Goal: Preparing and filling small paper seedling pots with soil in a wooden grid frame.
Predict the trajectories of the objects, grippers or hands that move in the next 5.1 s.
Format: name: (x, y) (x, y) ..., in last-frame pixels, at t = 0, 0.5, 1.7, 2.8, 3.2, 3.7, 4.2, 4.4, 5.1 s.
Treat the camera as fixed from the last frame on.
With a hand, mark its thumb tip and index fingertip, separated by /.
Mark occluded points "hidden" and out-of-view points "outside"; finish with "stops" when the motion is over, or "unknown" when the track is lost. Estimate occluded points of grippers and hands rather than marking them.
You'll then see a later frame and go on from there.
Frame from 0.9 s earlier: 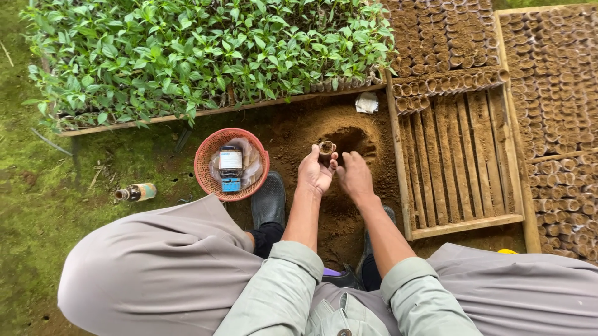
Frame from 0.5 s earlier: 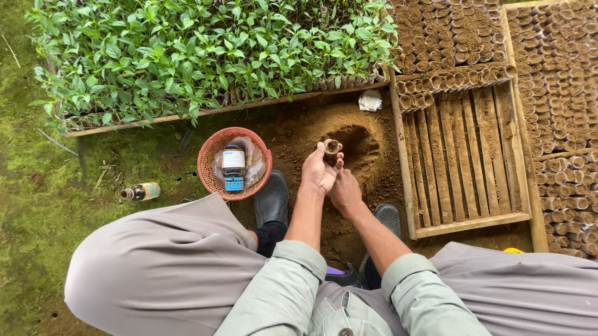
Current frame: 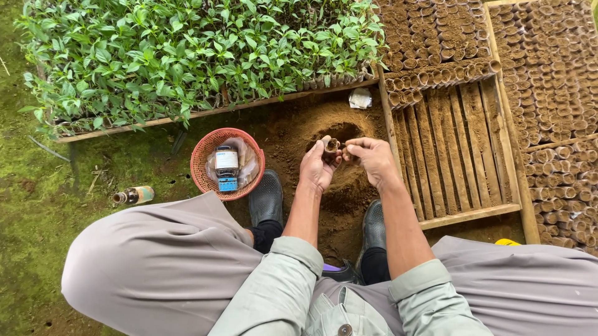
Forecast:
small paper seedling pot: (332, 147) (334, 148) (335, 147) (324, 148) (316, 146) (320, 146) (327, 148) (327, 147) (332, 148)
left hand: (318, 140)/(326, 137) (323, 140)/(329, 136) (322, 140)/(330, 137) (315, 138)/(321, 139) (304, 140)/(312, 140) (308, 138)/(314, 134) (316, 140)/(320, 134) (316, 139)/(320, 134) (322, 140)/(328, 133)
right hand: (347, 146)/(346, 141) (348, 145)/(344, 137) (338, 152)/(334, 146) (335, 154)/(326, 142) (329, 170)/(332, 155) (331, 175)/(328, 170) (334, 145)/(330, 138) (335, 145)/(328, 138) (330, 144)/(340, 139)

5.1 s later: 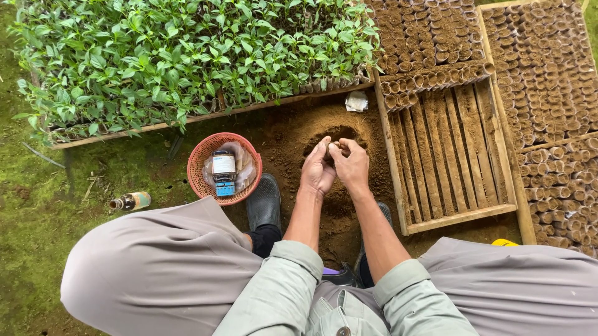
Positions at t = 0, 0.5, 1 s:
small paper seedling pot: (332, 150) (333, 148) (385, 135)
left hand: (321, 143)/(328, 136) (321, 140)/(329, 134) (380, 124)/(381, 121)
right hand: (330, 147)/(339, 141) (335, 144)/(339, 141) (392, 127)/(391, 123)

